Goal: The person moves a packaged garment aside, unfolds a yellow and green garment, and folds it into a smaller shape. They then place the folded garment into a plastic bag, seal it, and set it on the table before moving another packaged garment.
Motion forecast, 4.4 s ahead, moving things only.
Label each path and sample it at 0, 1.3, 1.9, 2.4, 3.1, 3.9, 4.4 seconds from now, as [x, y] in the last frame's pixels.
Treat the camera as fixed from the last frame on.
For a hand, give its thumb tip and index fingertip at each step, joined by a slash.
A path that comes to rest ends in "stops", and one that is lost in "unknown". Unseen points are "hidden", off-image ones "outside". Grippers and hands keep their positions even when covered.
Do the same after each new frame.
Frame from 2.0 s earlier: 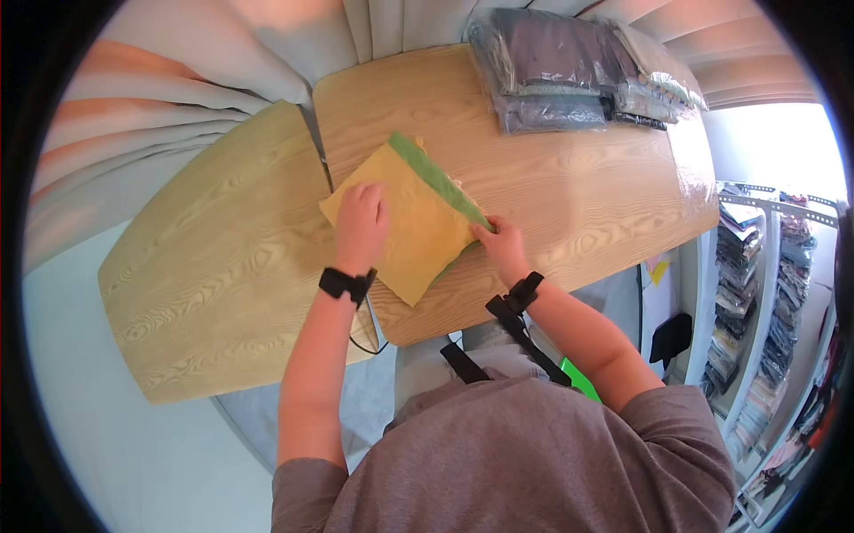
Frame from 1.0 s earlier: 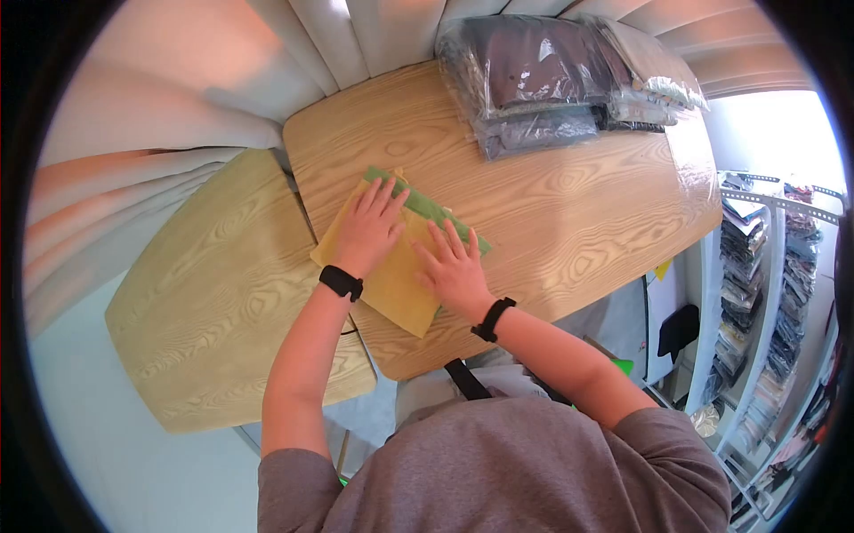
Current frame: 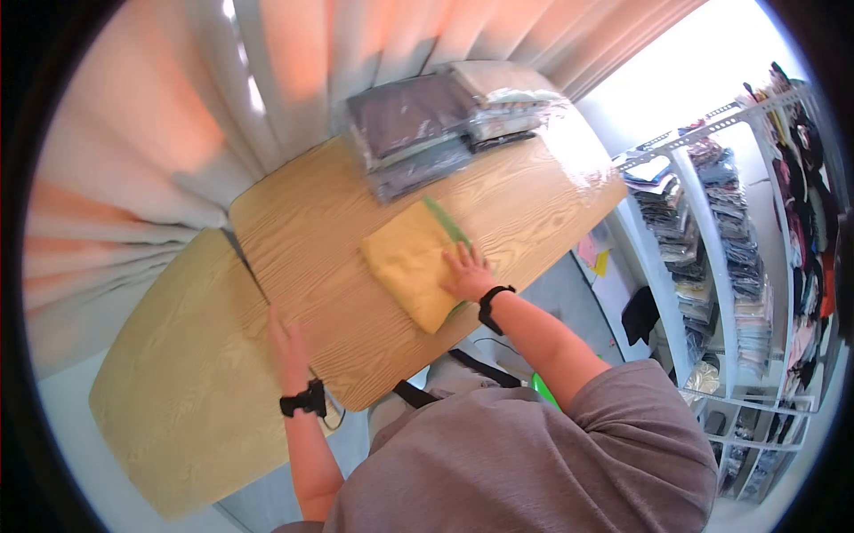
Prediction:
yellow garment with green trim: [419, 263] [421, 255] [421, 255] [417, 265] [427, 263] [508, 222] [506, 231]
clear plastic bag: [579, 151] [581, 193] [487, 239] [324, 334] [330, 327] [359, 295] [362, 287]
left hand: [296, 327]/[276, 310] [515, 254]/[505, 236] [440, 285]/[444, 270] [330, 387]/[314, 372] [328, 392]/[314, 380] [417, 363]/[405, 344] [405, 344]/[385, 325]
right hand: [443, 284]/[448, 253] [553, 245]/[553, 247] [516, 253]/[514, 253] [436, 238]/[448, 230] [452, 242]/[441, 244] [537, 211]/[516, 206] [527, 222]/[505, 221]

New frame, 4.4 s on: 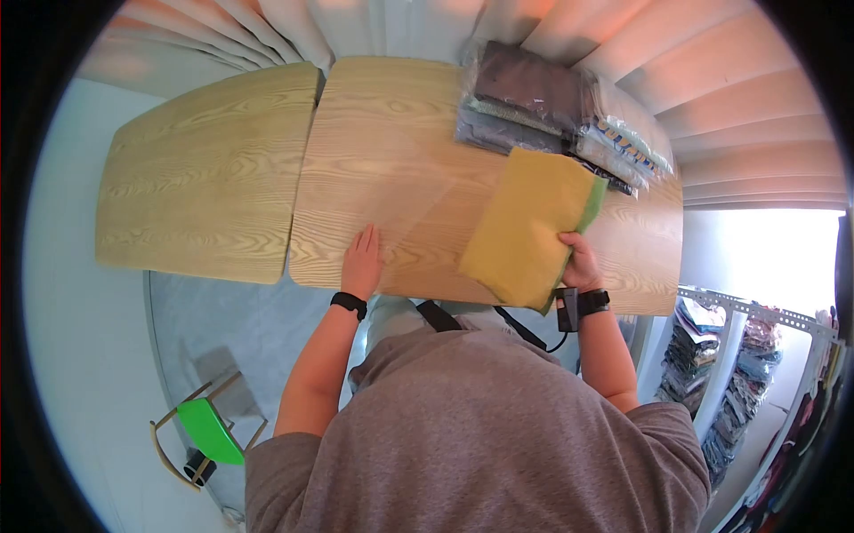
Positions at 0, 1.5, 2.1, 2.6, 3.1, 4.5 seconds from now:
yellow garment with green trim: [534, 227] [405, 204] [384, 196] [375, 201] [373, 198] [316, 207]
clear plastic bag: [380, 180] [319, 182] [299, 182] [298, 183] [290, 184] [271, 210]
left hand: [377, 258]/[375, 228] [361, 244]/[366, 212] [337, 253]/[316, 248] [333, 260]/[338, 263] [336, 258]/[340, 263] [325, 267]/[334, 271]
right hand: [559, 236]/[542, 222] [420, 215]/[411, 213] [405, 204]/[396, 203] [414, 216]/[426, 192] [359, 257]/[336, 236] [347, 159]/[353, 150]

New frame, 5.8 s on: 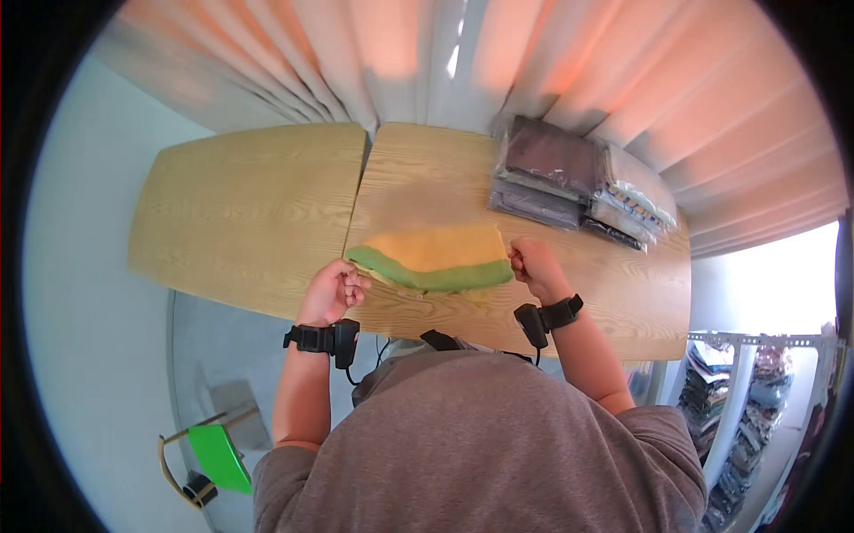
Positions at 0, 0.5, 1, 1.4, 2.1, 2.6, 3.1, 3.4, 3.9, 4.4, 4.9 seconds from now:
yellow garment with green trim: [432, 259] [463, 246] [432, 192] [413, 201] [411, 213] [407, 233] stops
clear plastic bag: [430, 247] [480, 241] [437, 174] [422, 234] [412, 238] [411, 249] [413, 252] [415, 252] [419, 255] [425, 249] [423, 247]
left hand: [348, 264]/[350, 277] [329, 230]/[331, 261] [304, 147]/[307, 168] [356, 312]/[356, 318] [359, 273]/[360, 283] [350, 283]/[348, 271] [403, 326]/[417, 300] [412, 325]/[430, 303] [412, 318]/[413, 312] [432, 310]/[431, 306] [428, 306]/[427, 301]
right hand: [515, 242]/[513, 254] [604, 219]/[598, 240] [556, 126]/[547, 141] [512, 286]/[512, 298] [469, 256]/[473, 261] [483, 260]/[486, 254] [493, 279]/[493, 274] [462, 312]/[456, 311] [450, 337]/[446, 337] [448, 260]/[448, 263] [440, 259]/[439, 262]

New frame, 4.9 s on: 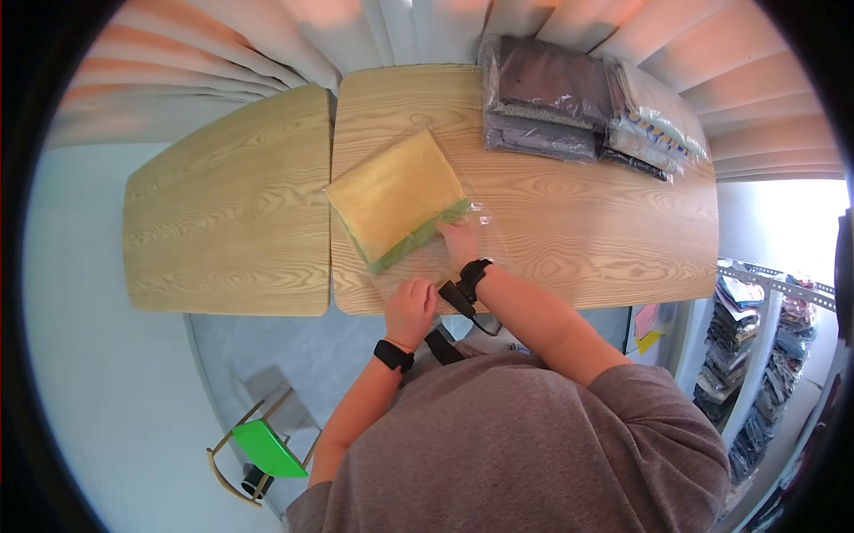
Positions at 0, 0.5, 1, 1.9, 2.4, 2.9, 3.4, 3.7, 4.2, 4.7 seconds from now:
clear plastic bag: [412, 221] [412, 219] [412, 220] [414, 220] [413, 219] [403, 215] [408, 215] [408, 214] [403, 209] [398, 202]
right hand: [438, 222]/[437, 225] [449, 207]/[449, 217] [460, 211]/[463, 218] [502, 260]/[486, 255] [490, 220]/[470, 216] [478, 217]/[478, 221] [481, 199]/[485, 209] [472, 218]/[475, 210] [419, 232]/[407, 210] [414, 216]/[401, 195]

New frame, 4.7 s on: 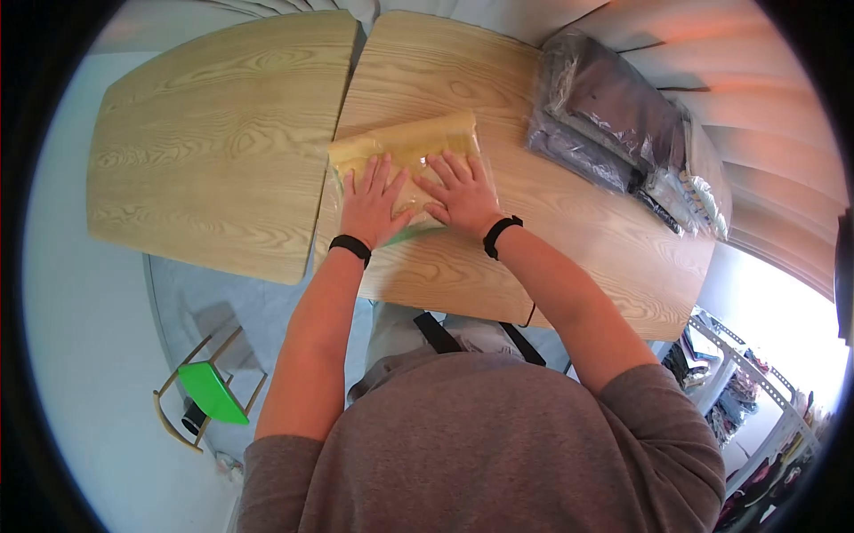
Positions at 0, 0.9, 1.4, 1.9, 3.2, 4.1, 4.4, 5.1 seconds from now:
yellow garment with green trim: [408, 179] [408, 179] [408, 179] [408, 179] [408, 179] [408, 179] [409, 164] [421, 215]
clear plastic bag: [410, 180] [406, 169] [406, 169] [406, 169] [406, 169] [406, 169] [410, 165] [429, 228]
left hand: [410, 211]/[404, 171] [399, 184]/[401, 150] [401, 183]/[402, 147] [393, 180]/[399, 148] [404, 185]/[397, 144] [387, 172]/[393, 140] [366, 240]/[370, 218] [346, 233]/[351, 227]
right hand: [429, 206]/[419, 178] [424, 180]/[412, 153] [422, 177]/[412, 152] [415, 213]/[409, 185] [416, 179]/[412, 144] [429, 172]/[420, 138] [479, 227]/[469, 208] [511, 225]/[506, 221]

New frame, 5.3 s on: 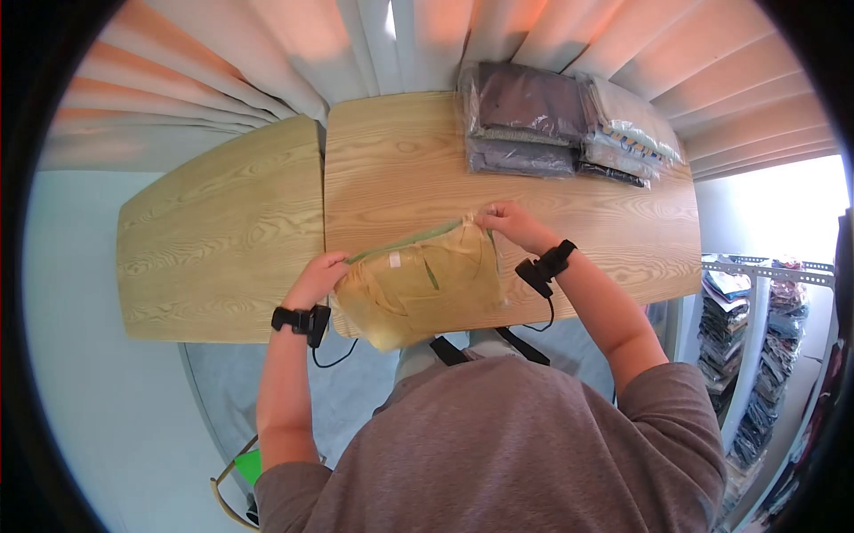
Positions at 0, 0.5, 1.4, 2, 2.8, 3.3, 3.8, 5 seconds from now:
yellow garment with green trim: [419, 282] [431, 265] [448, 264] [425, 273] [421, 277] [418, 276] [423, 278] [414, 299]
clear plastic bag: [419, 282] [431, 265] [449, 264] [426, 273] [422, 276] [418, 275] [423, 277] [419, 300]
dark brown packaged garment: [526, 101] [526, 101] [526, 101] [526, 102] [470, 113] [355, 175] [348, 179] [348, 179]
gray packaged garment: [519, 157] [519, 157] [519, 157] [519, 157] [519, 157] [519, 157] [519, 157] [531, 219]
left hand: [347, 263]/[352, 261] [368, 283]/[361, 287] [391, 278]/[388, 279] [375, 301]/[370, 305] [373, 304]/[370, 305] [373, 305]/[369, 308] [373, 304]/[370, 307] [388, 323]/[385, 333]
right hand: [478, 219]/[476, 224] [488, 234]/[489, 235] [508, 246]/[510, 249] [547, 108]/[528, 115] [490, 121]/[480, 120] [360, 180]/[359, 182] [498, 180]/[498, 183] [519, 280]/[508, 276]

